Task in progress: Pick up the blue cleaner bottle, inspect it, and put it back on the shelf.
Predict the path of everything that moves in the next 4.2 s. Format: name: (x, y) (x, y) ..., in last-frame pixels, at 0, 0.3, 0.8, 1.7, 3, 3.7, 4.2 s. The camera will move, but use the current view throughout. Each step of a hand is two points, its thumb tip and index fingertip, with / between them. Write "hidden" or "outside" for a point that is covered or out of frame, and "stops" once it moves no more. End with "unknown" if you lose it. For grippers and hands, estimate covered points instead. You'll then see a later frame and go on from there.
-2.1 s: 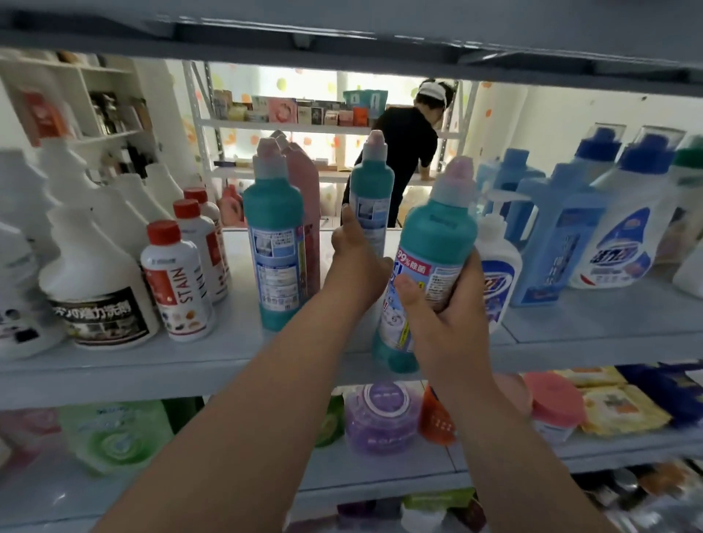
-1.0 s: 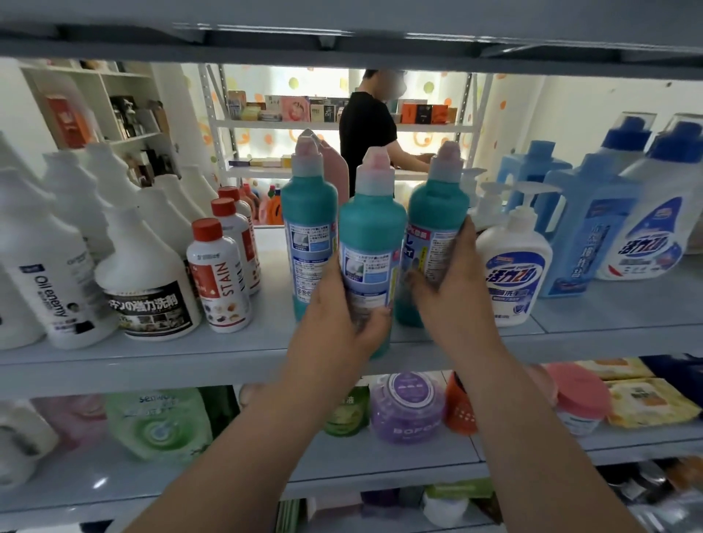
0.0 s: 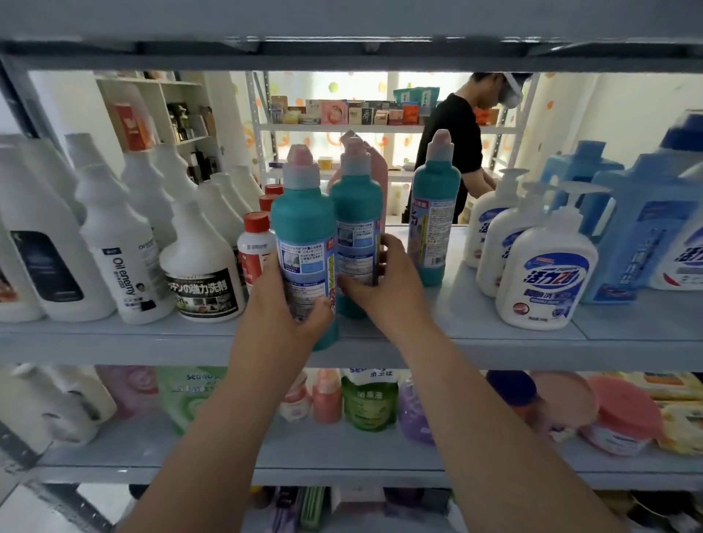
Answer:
teal cleaner bottle with pink cap: (305, 251) (336, 246) (353, 239) (408, 410) (624, 519) (596, 525) (505, 467)
teal cleaner bottle with pink cap: (356, 231) (430, 230) (439, 219) (433, 213) stops
left hand: (326, 302)/(304, 254) (353, 298)/(330, 253) (371, 288)/(344, 246) (378, 448)/(426, 462) outside/(594, 505) outside outside/(443, 518)
right hand: (337, 277)/(369, 236) (401, 274)/(434, 240) (416, 258)/(443, 228) (406, 415)/(385, 374) (610, 508)/(586, 465) outside/(553, 496) outside/(516, 435)

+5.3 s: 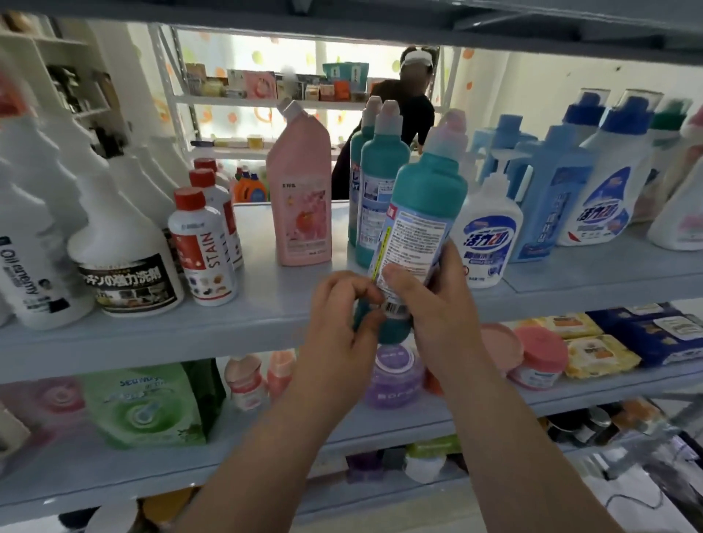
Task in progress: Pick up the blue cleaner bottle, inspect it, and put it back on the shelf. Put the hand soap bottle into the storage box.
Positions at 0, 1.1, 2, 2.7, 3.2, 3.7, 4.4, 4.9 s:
teal cleaner bottle with pink cap: (415, 231) (392, 210) stops
white hand soap pump bottle: (487, 227) (487, 227) (479, 226) (560, 334) (544, 423) (668, 488) outside outside
left hand: (366, 316)/(373, 305) (354, 317)/(337, 304) (497, 265)/(445, 234) (570, 383)/(527, 351) (527, 418)/(559, 434) (633, 461)/(636, 476) outside outside
right hand: (381, 269)/(411, 228) (384, 270)/(402, 222) (544, 354)/(524, 333) (580, 342)/(551, 325) (593, 404)/(511, 370) outside/(698, 440) outside outside

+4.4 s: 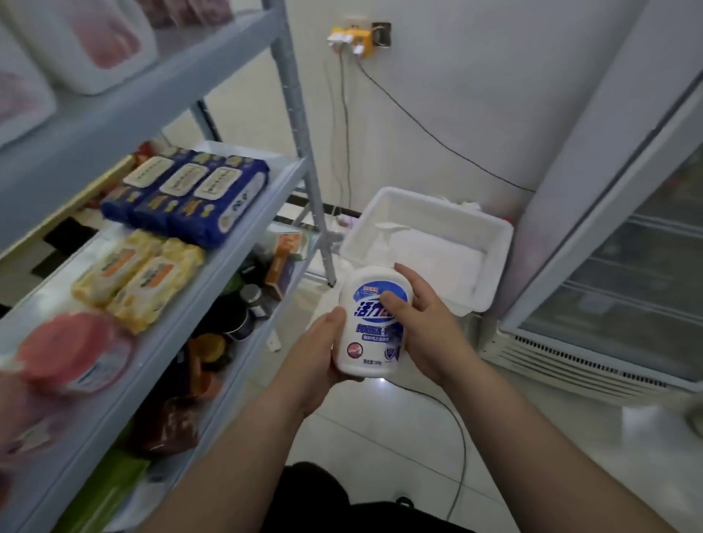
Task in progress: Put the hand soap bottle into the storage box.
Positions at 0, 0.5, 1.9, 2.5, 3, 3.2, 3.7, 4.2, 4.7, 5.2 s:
white hand soap pump bottle: (372, 313) (422, 238) (468, 259) (473, 242) (473, 242) (473, 242) hidden hidden hidden hidden
left hand: (338, 308)/(362, 316) (398, 240)/(407, 236) (458, 262)/(464, 259) (461, 224)/(467, 222) (404, 196)/(397, 190) (347, 205)/(333, 198) outside outside outside unknown
right hand: (382, 296)/(389, 269) (435, 245)/(441, 229) (466, 269)/(478, 268) (479, 230)/(487, 225) (427, 193)/(422, 177) (372, 204)/(363, 190) (56, 323)/(25, 298) outside outside outside

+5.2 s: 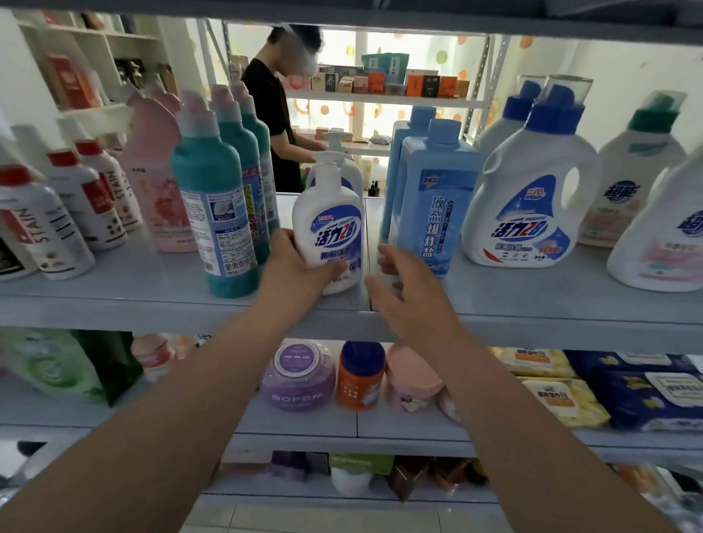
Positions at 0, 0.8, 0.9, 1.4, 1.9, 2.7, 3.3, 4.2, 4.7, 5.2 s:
white hand soap pump bottle: (328, 231) (347, 416) (350, 425) (333, 417) (322, 429) (300, 392) (378, 291) (403, 247) (360, 232) (330, 191)
white hand soap pump bottle: (347, 174) (347, 174) (347, 174) (347, 174) (347, 174) (347, 174) (347, 174) (338, 211) (295, 266) (290, 261)
left hand: (343, 261)/(304, 237) (319, 407)/(373, 420) (321, 422)/(359, 416) (302, 413)/(328, 427) (287, 430)/(316, 417) (250, 392)/(275, 389) (343, 311)/(357, 285) (357, 216)/(319, 195) (319, 279)/(268, 236) (305, 271)/(266, 233)
right hand: (364, 274)/(373, 247) (339, 392)/(356, 361) (348, 390)/(358, 365) (363, 402)/(336, 397) (328, 443)/(345, 374) (314, 379)/(304, 370) (395, 284)/(405, 246) (395, 255)/(432, 215) (351, 242)/(378, 197) (333, 207)/(346, 167)

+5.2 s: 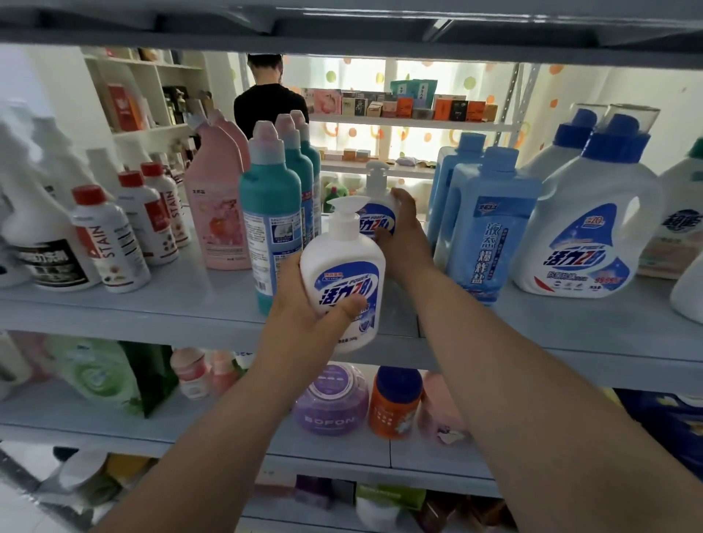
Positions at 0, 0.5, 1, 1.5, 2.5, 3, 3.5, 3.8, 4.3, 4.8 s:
white hand soap pump bottle: (343, 284) (357, 320) (385, 435) (375, 485) (377, 474) (355, 503) (365, 469) (380, 420) (387, 274) (381, 243)
left hand: (360, 295)/(324, 256) (356, 327)/(344, 301) (344, 410)/(383, 430) (345, 468)/(402, 466) (355, 457)/(399, 466) (344, 478)/(390, 486) (344, 471)/(368, 443) (379, 451)/(354, 416) (384, 299)/(369, 270) (373, 256)/(362, 227)
right hand: (379, 230)/(393, 191) (404, 295)/(368, 308) (403, 454)/(385, 375) (387, 443)/(374, 401) (388, 481)/(384, 395) (396, 467)/(382, 410) (379, 448)/(385, 392) (410, 393)/(401, 349) (427, 281)/(435, 236) (473, 258)/(518, 224)

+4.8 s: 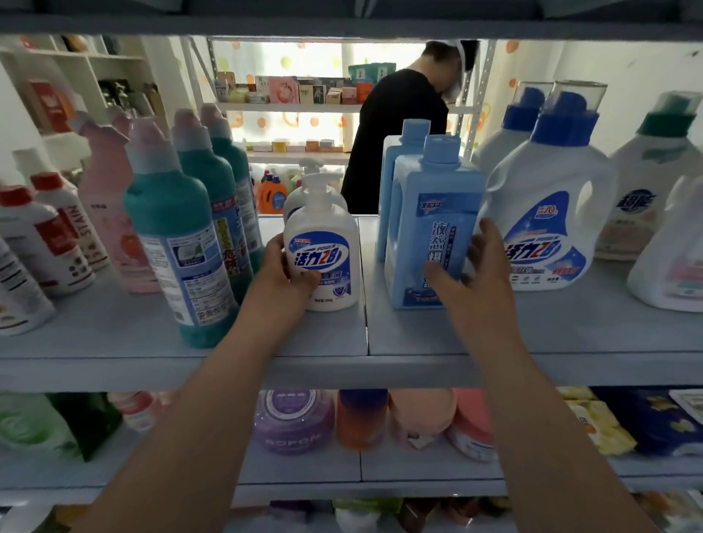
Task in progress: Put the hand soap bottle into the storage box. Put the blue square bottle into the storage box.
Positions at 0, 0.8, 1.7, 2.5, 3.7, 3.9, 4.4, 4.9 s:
light blue square bottle: (434, 225) (421, 234) (426, 389) outside outside outside outside outside
left hand: (314, 267)/(300, 233) (312, 264)/(292, 229) (393, 474)/(367, 424) outside outside outside outside outside
right hand: (422, 262)/(469, 220) (397, 283)/(422, 245) (402, 455)/(426, 371) outside/(559, 522) outside outside unknown

